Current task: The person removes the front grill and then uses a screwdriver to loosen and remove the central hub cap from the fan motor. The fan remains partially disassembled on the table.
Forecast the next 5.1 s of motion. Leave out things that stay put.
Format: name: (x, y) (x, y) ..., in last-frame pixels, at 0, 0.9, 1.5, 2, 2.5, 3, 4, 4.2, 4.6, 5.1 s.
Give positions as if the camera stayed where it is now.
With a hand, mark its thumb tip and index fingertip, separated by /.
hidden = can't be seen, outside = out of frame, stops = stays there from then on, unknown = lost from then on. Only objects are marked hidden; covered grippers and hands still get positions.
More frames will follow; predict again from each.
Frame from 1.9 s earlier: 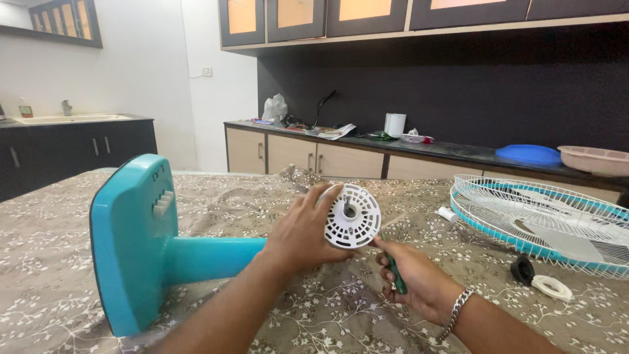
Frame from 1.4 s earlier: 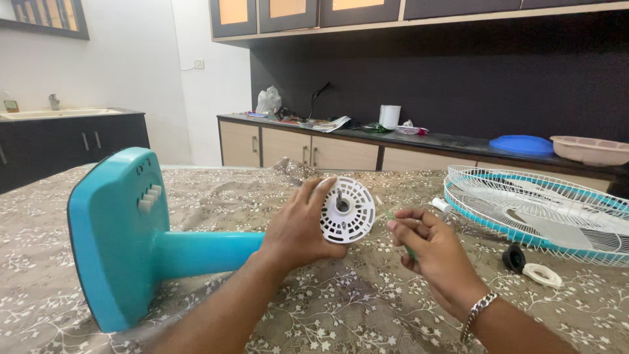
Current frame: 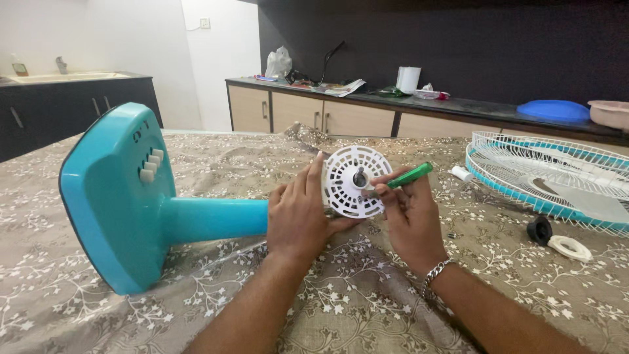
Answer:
green-handled screwdriver: (399, 181) (386, 186) (363, 181) (370, 187) (369, 184) (375, 177) (372, 182) (371, 179) (372, 183) (369, 185)
right hand: (381, 189)/(387, 180) (372, 196)/(395, 170) (361, 193)/(361, 171) (372, 181)/(374, 168) (371, 186)/(364, 167) (370, 187)/(369, 153) (368, 196)/(370, 171) stops

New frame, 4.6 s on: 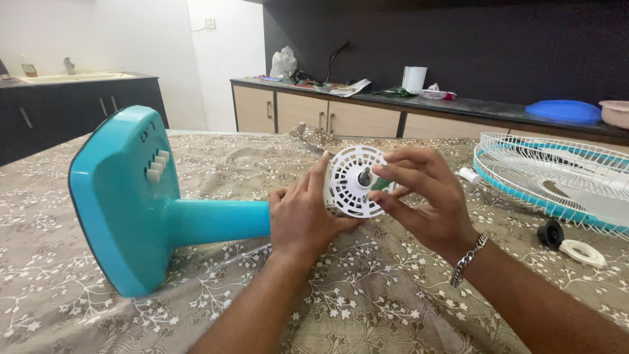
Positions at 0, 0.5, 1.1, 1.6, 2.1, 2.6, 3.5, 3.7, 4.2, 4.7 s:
green-handled screwdriver: (380, 184) (376, 186) (375, 187) (371, 187) (382, 177) (386, 177) (389, 173) (383, 178) (382, 174) (382, 180)
right hand: (374, 198)/(375, 171) (376, 194)/(376, 169) (381, 191)/(374, 170) (372, 199)/(365, 174) (383, 182)/(383, 149) (382, 176)/(385, 155) (385, 182)/(382, 146) (389, 184)/(379, 161) (387, 183)/(381, 144) (378, 194)/(376, 160)

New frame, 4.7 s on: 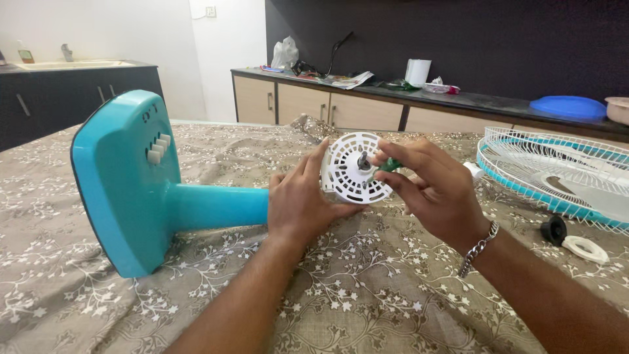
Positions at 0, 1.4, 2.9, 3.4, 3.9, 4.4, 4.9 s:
teal table fan body with white motor: (211, 206) (217, 202) (227, 192) (225, 198) (228, 201) stops
green-handled screwdriver: (385, 168) (385, 181) (410, 160) (386, 142) (403, 164) (408, 157) (426, 181)
round white slotted motor cover: (360, 168) (363, 173) (378, 210) (374, 208) (377, 212) stops
left hand: (365, 214)/(323, 140) (366, 216)/(327, 142) (346, 237)/(367, 178) (376, 200)/(377, 175) (381, 205)/(384, 178) (385, 219)/(386, 184) (381, 197)/(374, 196)
right hand: (381, 183)/(380, 148) (373, 197)/(371, 167) (404, 130)/(401, 139) (373, 144)/(371, 146) (399, 144)/(393, 143) (405, 141)/(397, 125) (437, 157)/(428, 167)

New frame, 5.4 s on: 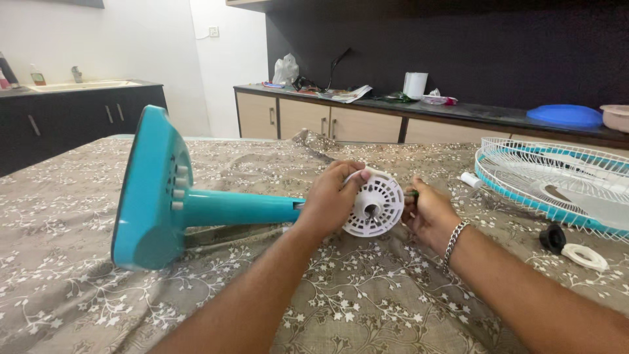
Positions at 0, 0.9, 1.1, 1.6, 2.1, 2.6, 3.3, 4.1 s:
teal table fan body with white motor: (228, 207) (235, 208) (234, 212) (237, 214) (233, 216) (233, 213) (241, 206) (240, 210)
green-handled screwdriver: (412, 196) (421, 183) (427, 181) (429, 205) (414, 250) stops
round white slotted motor cover: (371, 205) (373, 220) (369, 224) (380, 232) (374, 228) (372, 220) (364, 179) (364, 180)
left hand: (365, 171)/(363, 176) (374, 197)/(367, 194) (374, 208)/(364, 208) (377, 243)/(374, 225) (355, 258)/(356, 210) (387, 261)/(352, 207) (369, 222)/(323, 148) (373, 225)/(323, 167)
right hand: (414, 173)/(407, 187) (431, 154)/(421, 156) (437, 145)/(427, 152) (421, 216)/(418, 207) (407, 228)/(407, 207) (388, 219)/(401, 219) (377, 162)/(388, 172) (382, 147)/(387, 174)

